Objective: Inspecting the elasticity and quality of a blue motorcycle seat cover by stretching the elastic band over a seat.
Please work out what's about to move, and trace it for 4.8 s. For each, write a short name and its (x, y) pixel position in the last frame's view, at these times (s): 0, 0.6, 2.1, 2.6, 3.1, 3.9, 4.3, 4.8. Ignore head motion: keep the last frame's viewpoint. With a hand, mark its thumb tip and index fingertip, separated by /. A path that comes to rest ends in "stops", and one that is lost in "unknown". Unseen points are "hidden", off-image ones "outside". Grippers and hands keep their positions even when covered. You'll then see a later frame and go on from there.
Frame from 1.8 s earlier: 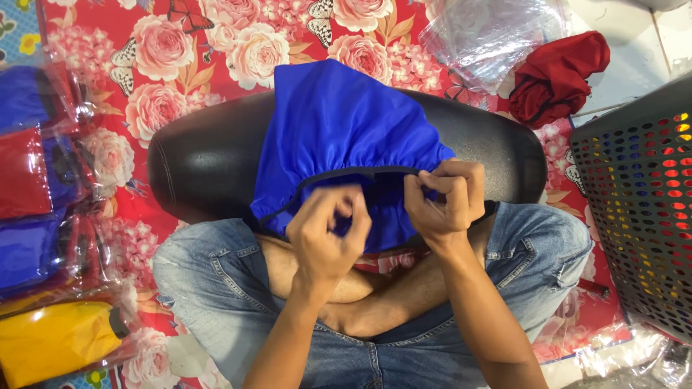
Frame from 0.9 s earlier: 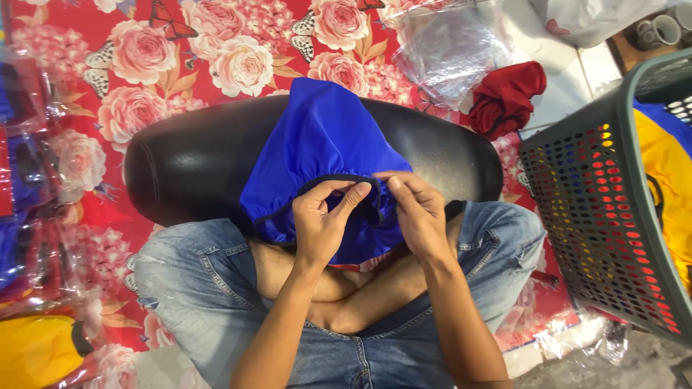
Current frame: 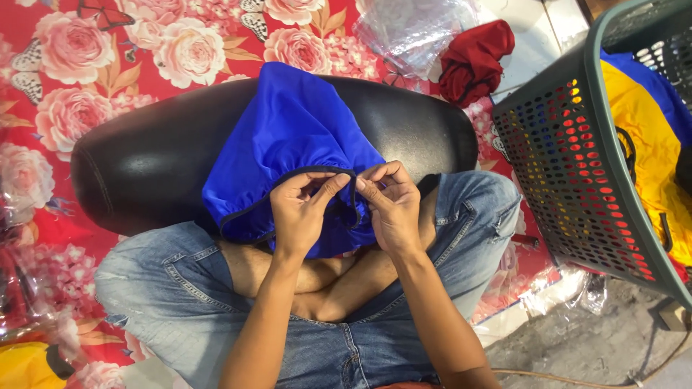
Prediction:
blue seat cover with black elastic: (294, 153) (315, 153) (340, 160) (352, 155) (336, 158) (324, 154) stops
pink-handled scissors: hidden hidden hidden (595, 249) (453, 244) (422, 237) stops
left hand: (348, 179)/(343, 179) (352, 181)/(340, 176) (373, 187)/(365, 185) (384, 190)/(377, 186) (381, 196)/(375, 189) stops
right hand: (356, 180)/(375, 179) (482, 198)/(495, 203) (500, 265)/(509, 261) (530, 275)/(539, 274) (423, 292)/(432, 267) (401, 282)/(413, 267) stops

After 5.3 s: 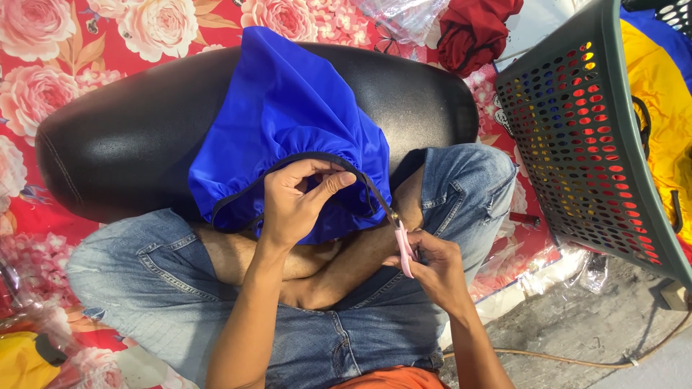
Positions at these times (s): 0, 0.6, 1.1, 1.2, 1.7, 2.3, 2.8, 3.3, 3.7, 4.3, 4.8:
blue seat cover with black elastic: (290, 134) (288, 135) (292, 131) (294, 134) (300, 130) (271, 126) (253, 153) (261, 138) (250, 126) (258, 112) (248, 112)
pink-handled scissors: (397, 223) (511, 220) (526, 227) (521, 230) (513, 225) stops
left hand: (354, 176)/(349, 174) (350, 175)/(344, 173) (318, 169)/(313, 157) (316, 169)/(314, 159) (323, 176)/(329, 160) (312, 178)/(316, 152) (280, 189)/(254, 150) (255, 146)/(262, 142) (268, 149)/(262, 143) (248, 134)/(240, 126) (204, 142)/(214, 154)
right hand: (383, 263)/(396, 254) (471, 228)/(484, 231) (516, 241)/(516, 247) (511, 240)/(516, 246) (517, 245)/(522, 244) (347, 176)/(350, 142) (301, 142)/(286, 137) (306, 138)/(320, 157) (297, 150)/(286, 134) (298, 98)/(292, 117) (319, 85)/(322, 100)

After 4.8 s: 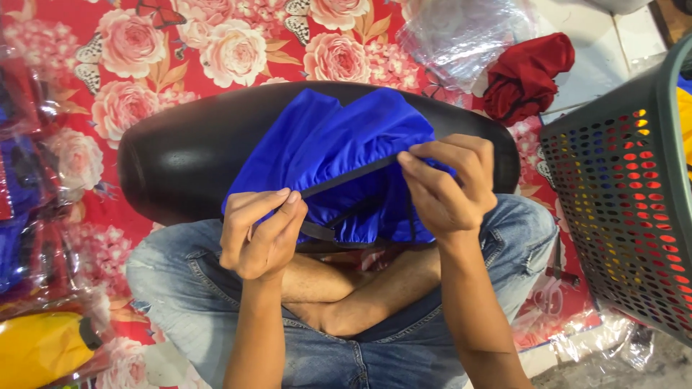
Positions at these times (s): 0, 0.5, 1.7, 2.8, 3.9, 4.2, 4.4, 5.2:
left hand: (292, 182)/(299, 194) (305, 175)/(306, 176) (309, 179)/(313, 171) (288, 178)/(292, 187) (296, 174)/(298, 194) (316, 183)/(316, 179) (281, 177)/(297, 178) (289, 179)/(297, 190)
right hand: (403, 148)/(402, 159) (400, 141)/(397, 137) (366, 171)/(361, 166) (403, 138)/(405, 148) (392, 151)/(393, 164) (382, 167)/(379, 162) (387, 148)/(389, 155) (390, 152)/(392, 168)

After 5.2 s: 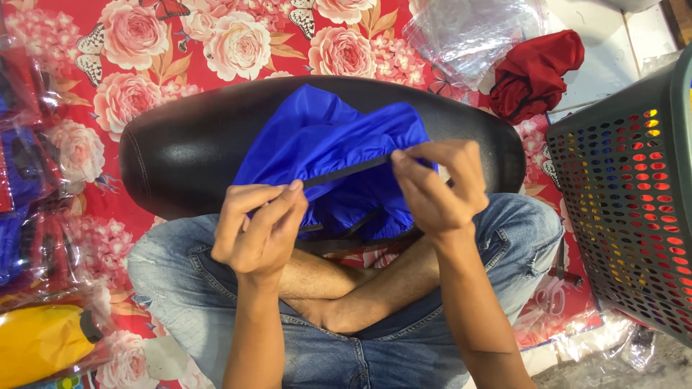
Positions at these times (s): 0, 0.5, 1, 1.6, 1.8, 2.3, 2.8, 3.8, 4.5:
blue seat cover with black elastic: (337, 157) (340, 163) (337, 158) (338, 164) (337, 164) (332, 161) (323, 158) (338, 163) (333, 163)
left hand: (292, 174)/(300, 185) (263, 169)/(276, 180) (311, 171)/(314, 168) (295, 169)/(298, 187) (295, 170)/(299, 184) (275, 174)/(288, 178) (331, 180)/(338, 186) (252, 176)/(261, 189) (291, 167)/(292, 198)
right hand: (394, 147)/(397, 163) (432, 126)/(434, 142) (378, 152)/(375, 146) (397, 146)/(399, 171) (397, 146)/(398, 170) (394, 147)/(400, 156) (368, 179)/(373, 183) (426, 139)/(414, 126) (397, 144)/(405, 180)

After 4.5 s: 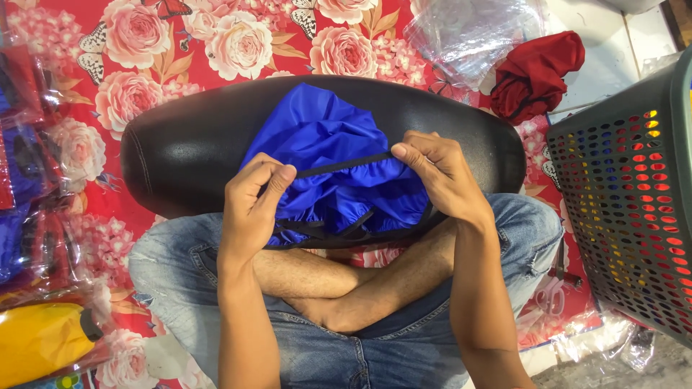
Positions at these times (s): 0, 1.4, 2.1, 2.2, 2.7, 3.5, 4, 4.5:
blue seat cover with black elastic: (333, 162) (322, 152) (344, 160) (344, 160) (334, 160) (336, 161) (331, 159) (327, 150)
left hand: (291, 166)/(292, 197) (327, 182)/(330, 187) (265, 169)/(272, 184) (259, 164)/(266, 180) (309, 165)/(308, 162) (295, 168)/(298, 179) (303, 167)/(308, 168) (339, 183)/(324, 180)
right hand: (397, 143)/(405, 179) (381, 171)/(383, 181) (447, 121)/(445, 136) (448, 110)/(445, 128) (377, 162)/(379, 145) (400, 141)/(407, 166) (379, 163)/(382, 154) (377, 161)/(385, 181)

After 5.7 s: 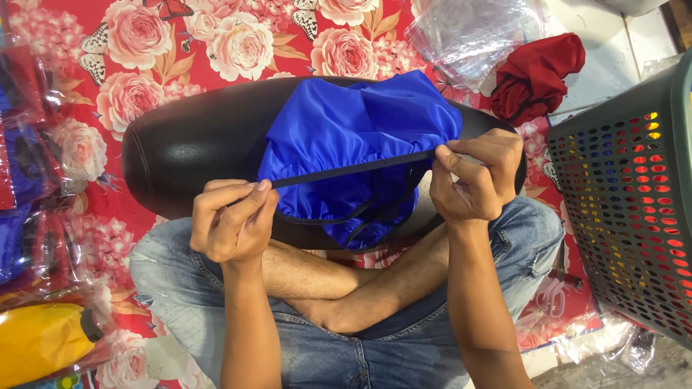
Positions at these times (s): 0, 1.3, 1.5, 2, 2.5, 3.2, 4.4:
left hand: (267, 171)/(269, 182) (280, 164)/(286, 191) (283, 165)/(289, 187) (271, 169)/(283, 163) (327, 178)/(327, 186) (288, 178)/(282, 180) (291, 159)/(293, 187)
right hand: (438, 135)/(437, 150) (403, 138)/(409, 166) (401, 139)/(409, 166) (398, 145)/(393, 149) (383, 156)/(389, 172) (419, 140)/(420, 153) (396, 145)/(394, 168)

